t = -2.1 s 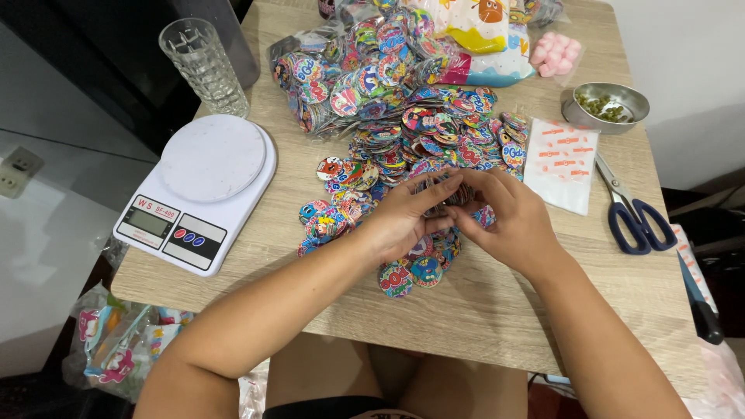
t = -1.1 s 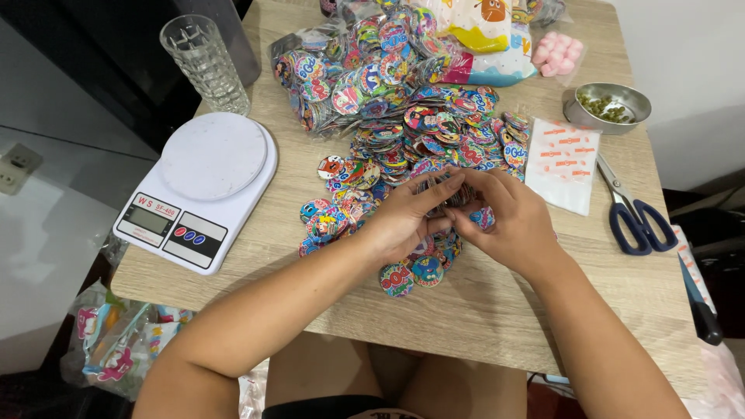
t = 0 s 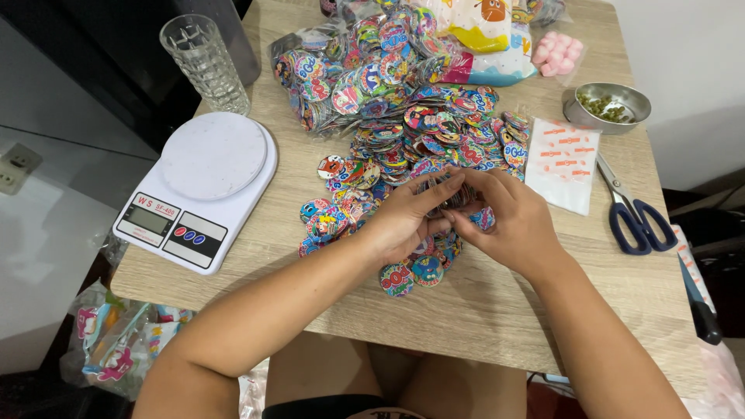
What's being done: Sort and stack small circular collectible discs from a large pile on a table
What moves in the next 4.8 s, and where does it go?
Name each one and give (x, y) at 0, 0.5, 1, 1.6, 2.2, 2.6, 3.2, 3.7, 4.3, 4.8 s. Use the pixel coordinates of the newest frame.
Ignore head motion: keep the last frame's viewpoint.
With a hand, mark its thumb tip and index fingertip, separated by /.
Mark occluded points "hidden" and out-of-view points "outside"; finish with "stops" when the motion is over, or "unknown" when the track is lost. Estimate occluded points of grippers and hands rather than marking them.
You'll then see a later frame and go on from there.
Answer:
stack of discs with green top disc: (453, 196) (453, 196) (455, 196) (454, 195) (454, 194) (455, 193) (454, 193) (465, 200) (621, 241) (598, 258)
left hand: (458, 178)/(457, 177) (462, 174)/(461, 175) (457, 172)/(461, 177) (453, 171)/(461, 181) (454, 167)/(463, 183) (457, 164)/(469, 182) (453, 163)/(465, 181) (466, 181)/(464, 173) (465, 192)/(475, 186) (461, 182)/(467, 176)
right hand: (446, 210)/(458, 173) (443, 211)/(456, 175) (439, 208)/(456, 175) (441, 207)/(455, 176) (444, 205)/(454, 174) (445, 202)/(456, 169) (442, 207)/(455, 170) (443, 213)/(456, 169) (619, 258)/(626, 227) (575, 284)/(587, 232)

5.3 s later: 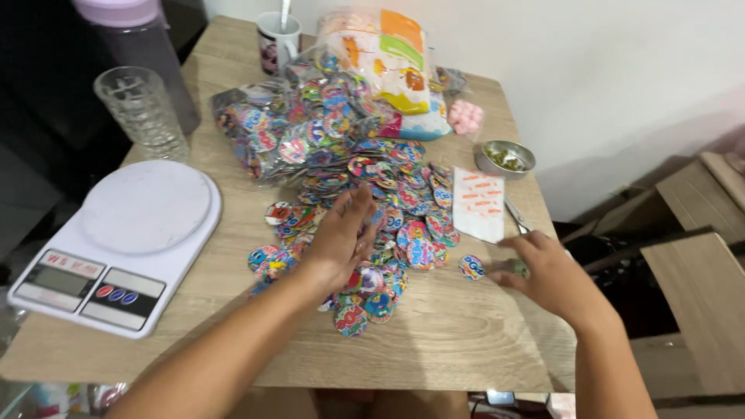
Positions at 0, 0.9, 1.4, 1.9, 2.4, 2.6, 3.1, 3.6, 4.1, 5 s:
thick stack of colorful discs: hidden hidden hidden (358, 215) (349, 201) (335, 191) (336, 193) (369, 216) (355, 211) (369, 216)
left hand: (364, 185)/(371, 207) (328, 165)/(341, 182) (336, 171)/(346, 185) (347, 173)/(367, 181) (333, 171)/(355, 179) (322, 160)/(331, 162) (328, 162)/(346, 174) (367, 189)/(378, 190) (363, 185)/(370, 184) (365, 193)/(377, 188)
right hand: (496, 277)/(498, 245) (378, 234)/(370, 221) (375, 251)/(367, 218) (383, 231)/(385, 208) (411, 195)/(411, 174) (387, 227)/(390, 188) (381, 234)/(380, 206) (379, 212)/(385, 188) (418, 271)/(400, 222) (380, 226)/(381, 182)

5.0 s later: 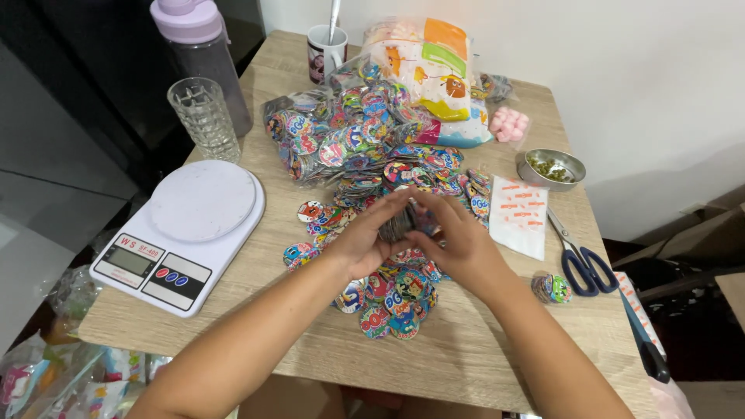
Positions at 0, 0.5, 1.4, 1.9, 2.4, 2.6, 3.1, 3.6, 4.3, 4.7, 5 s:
thick stack of colorful discs: (402, 223) (400, 232) (414, 249) (418, 246) (408, 238) stops
left hand: (400, 200)/(412, 196) (415, 212)/(420, 201) (431, 224)/(437, 221) (421, 217)/(419, 217) (416, 214)/(427, 215) (415, 210)/(424, 212) (418, 214)/(427, 211) stops
right hand: (412, 234)/(415, 190) (418, 233)/(420, 189) (392, 273)/(404, 190) (398, 268)/(410, 183) (443, 231)/(440, 203) (425, 246)/(422, 210) (435, 236)/(431, 204) (427, 242)/(425, 206) stops

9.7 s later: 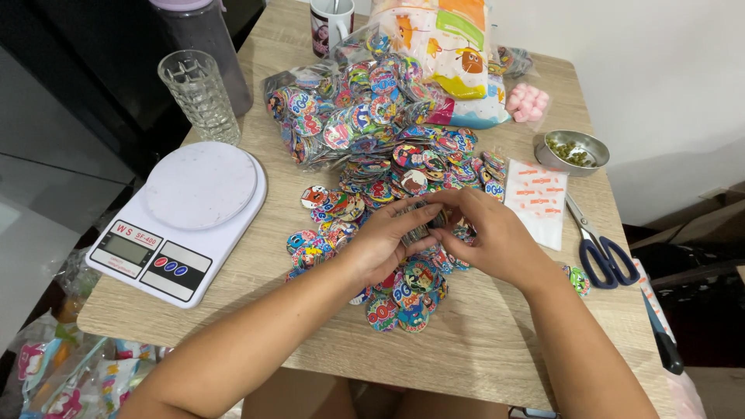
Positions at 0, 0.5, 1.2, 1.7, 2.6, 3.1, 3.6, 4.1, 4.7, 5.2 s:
left hand: (437, 204)/(437, 198) (435, 205)/(435, 200) (430, 198)/(442, 210) stops

